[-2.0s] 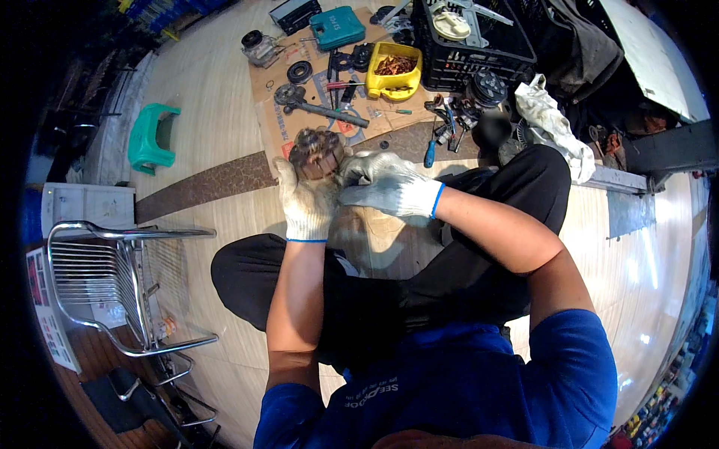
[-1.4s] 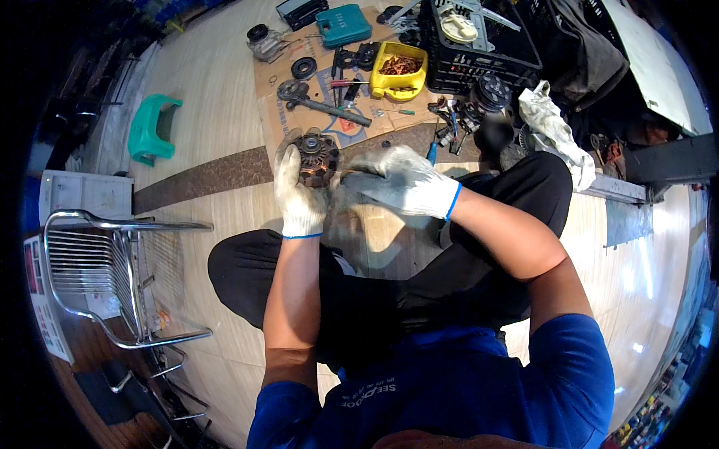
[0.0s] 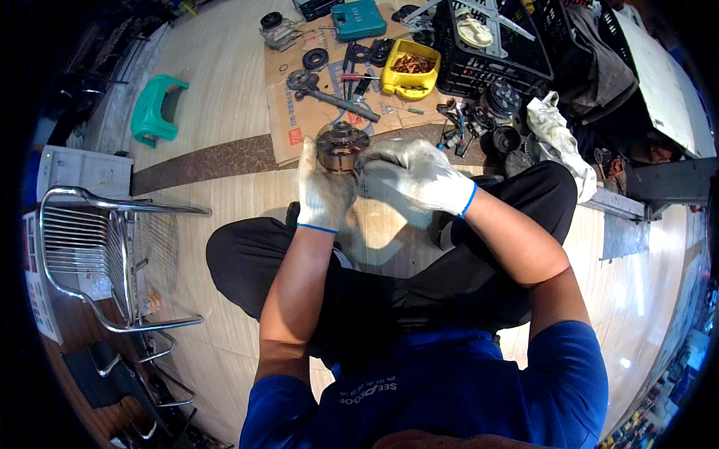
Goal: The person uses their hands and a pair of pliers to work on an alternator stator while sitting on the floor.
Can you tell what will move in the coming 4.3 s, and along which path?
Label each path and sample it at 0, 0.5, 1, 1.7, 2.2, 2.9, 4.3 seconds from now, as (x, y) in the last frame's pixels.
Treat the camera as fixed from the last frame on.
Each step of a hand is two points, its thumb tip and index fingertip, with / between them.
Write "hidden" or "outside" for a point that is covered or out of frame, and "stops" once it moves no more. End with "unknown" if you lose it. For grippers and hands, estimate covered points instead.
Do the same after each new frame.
round metal stator with copper windings: (343, 147) (353, 148) (348, 146) (282, 148) (264, 148) (266, 142) (308, 148)
dark metal pliers: (373, 161) (387, 160) (381, 166) (381, 181) (445, 127) (602, 167) (355, 164)
left hand: (303, 138)/(330, 124) (314, 137)/(341, 123) (319, 135)/(333, 120) (240, 152)/(272, 132) (227, 150)/(252, 125) (229, 147)/(252, 121) (291, 141)/(287, 119)
right hand: (371, 173)/(366, 162) (383, 157)/(378, 158) (385, 177)/(377, 161) (385, 188)/(389, 178) (443, 134)/(448, 123) (600, 154)/(607, 155) (352, 180)/(355, 171)

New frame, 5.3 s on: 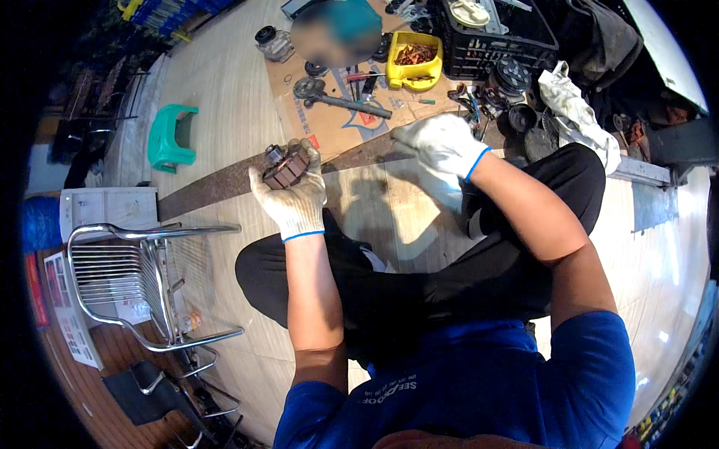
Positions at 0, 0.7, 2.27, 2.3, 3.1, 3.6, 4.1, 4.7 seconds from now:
round metal stator with copper windings: (285, 167) (270, 164) (320, 160) (321, 160) (324, 153) (283, 163) (282, 164) (322, 157)
dark metal pliers: (402, 143) (546, 70) (370, 161) (370, 163) (387, 171) (400, 180) (423, 118) (383, 151)
left hand: (250, 170)/(272, 149) (240, 169)/(259, 146) (279, 154)/(309, 134) (278, 156)/(308, 135) (295, 143)/(291, 140) (248, 170)/(271, 150) (244, 172)/(270, 145) (280, 153)/(307, 131)
right hand: (411, 147)/(404, 138) (541, 68)/(552, 69) (370, 183)/(365, 142) (366, 190)/(361, 156) (402, 169)/(402, 160) (409, 182)/(410, 177) (423, 154)/(416, 111) (393, 161)/(386, 154)

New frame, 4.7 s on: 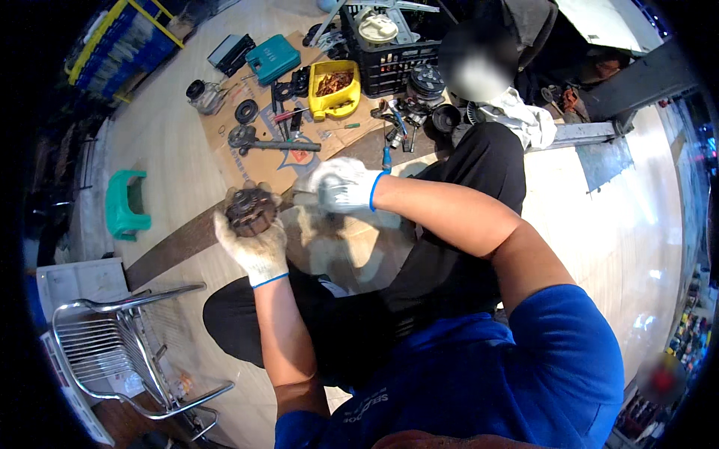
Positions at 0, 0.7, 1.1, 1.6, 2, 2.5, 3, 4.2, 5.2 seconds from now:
round metal stator with copper windings: (250, 211) (220, 219) (232, 214) (252, 213) (266, 216) (260, 206) (224, 224) (234, 224) (257, 216)
dark metal pliers: (303, 192) (483, 90) (535, 87) (423, 133) (303, 198) (310, 218) (327, 200) (309, 195) (298, 197)
left hand: (213, 216)/(232, 190) (191, 228)/(204, 203) (203, 220)/(218, 196) (216, 217)/(233, 193) (230, 215)/(246, 190) (232, 202)/(232, 199) (194, 235)/(208, 211) (201, 229)/(217, 204) (224, 218)/(241, 197)
right hand: (314, 198)/(307, 193) (480, 91)/(483, 83) (531, 90)/(538, 80) (327, 180)/(316, 131) (314, 210)/(315, 199) (319, 227)/(311, 213) (326, 209)/(328, 196) (317, 198)/(310, 194) (314, 228)/(296, 180)

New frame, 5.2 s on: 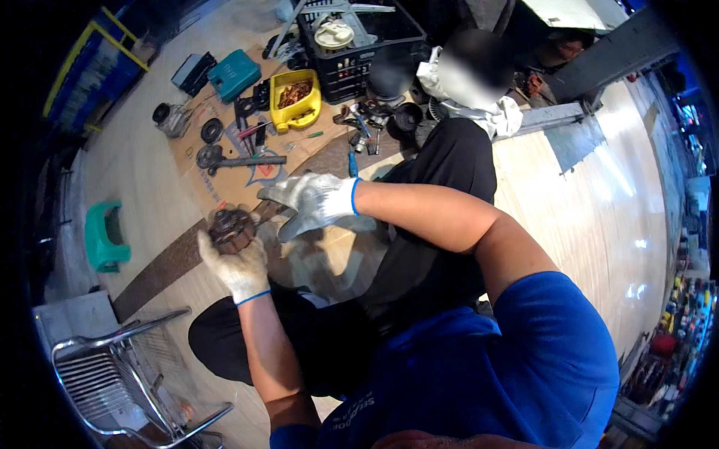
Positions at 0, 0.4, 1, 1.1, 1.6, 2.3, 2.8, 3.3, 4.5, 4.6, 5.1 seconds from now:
round metal stator with copper windings: (231, 230) (242, 229) (232, 223) (222, 228) (206, 236) (182, 256) (190, 240) (213, 229) (234, 226) (235, 227) (250, 221)
dark metal pliers: (270, 208) (282, 206) (293, 236) (293, 244) (300, 191) (332, 134) (519, 93) hidden (274, 202) (275, 202) (280, 214)
left hand: (199, 234)/(215, 212) (208, 225)/(226, 202) (200, 226)/(206, 218) (189, 234)/(203, 219) (174, 245)/(190, 217) (159, 270)/(165, 247) (168, 254)/(176, 227) (183, 241)/(198, 215) (201, 226)/(220, 204) (201, 225)/(220, 203) (215, 219)/(231, 198)
right hand: (288, 238)/(266, 190) (287, 217)/(299, 208) (296, 244)/(292, 233) (306, 245)/(303, 236) (304, 204)/(295, 181) (333, 144)/(333, 135) (512, 86)/(515, 76) (457, 26)/(469, 18) (290, 206)/(279, 197) (290, 218)/(269, 189) (276, 236)/(285, 229)

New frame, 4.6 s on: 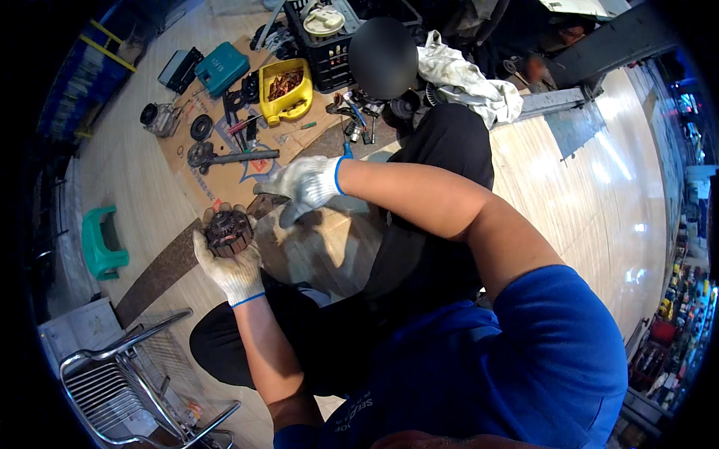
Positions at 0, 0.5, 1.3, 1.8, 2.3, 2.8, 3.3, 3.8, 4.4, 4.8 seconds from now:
round metal stator with copper windings: (228, 232) (242, 226) (239, 225) (197, 248) (190, 257) (182, 259) (212, 244) (238, 234) (238, 234) (231, 232)
dark metal pliers: (267, 203) (274, 215) (261, 210) (278, 205) (282, 182) (446, 61) (486, 66) (270, 222) (264, 204) (267, 203)
left hand: (193, 234)/(211, 209) (207, 227)/(222, 203) (213, 214)/(212, 214) (170, 257)/(182, 231) (163, 267)/(174, 239) (159, 273)/(166, 245) (182, 256)/(193, 229) (202, 237)/(221, 211) (202, 235)/(220, 211) (197, 237)/(213, 210)
right hand: (284, 219)/(260, 190) (271, 239)/(280, 230) (292, 213)/(287, 204) (297, 201)/(288, 193) (297, 178)/(285, 171) (442, 66)/(442, 54) (486, 84)/(486, 64) (275, 238)/(269, 208) (273, 210)/(265, 201) (288, 227)/(254, 182)

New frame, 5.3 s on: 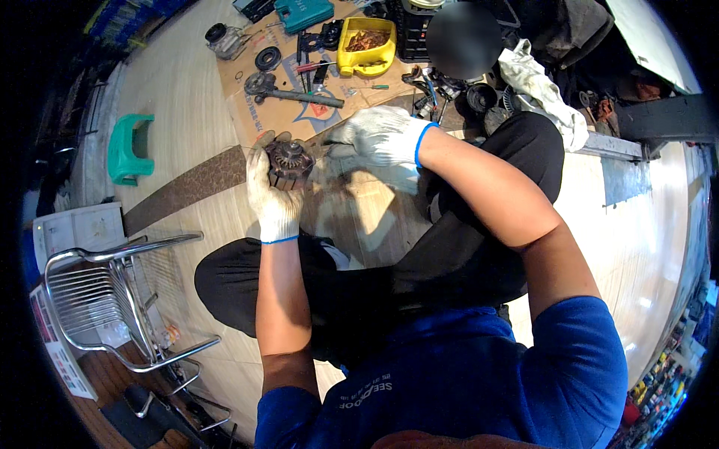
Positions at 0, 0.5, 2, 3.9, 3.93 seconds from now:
round metal stator with copper windings: (289, 163) (257, 165) (237, 162) (258, 165) (257, 165)
dark metal pliers: (335, 143) (338, 193) (385, 140) (339, 150) (338, 151)
left hand: (256, 153)/(269, 136) (221, 168)/(239, 151) (205, 162)/(208, 161) (219, 166)/(241, 143) (218, 166)/(240, 143)
right hand: (345, 158)/(346, 148) (361, 204)/(359, 199) (386, 141)/(377, 126) (353, 152)/(352, 147) (353, 152)/(352, 146)

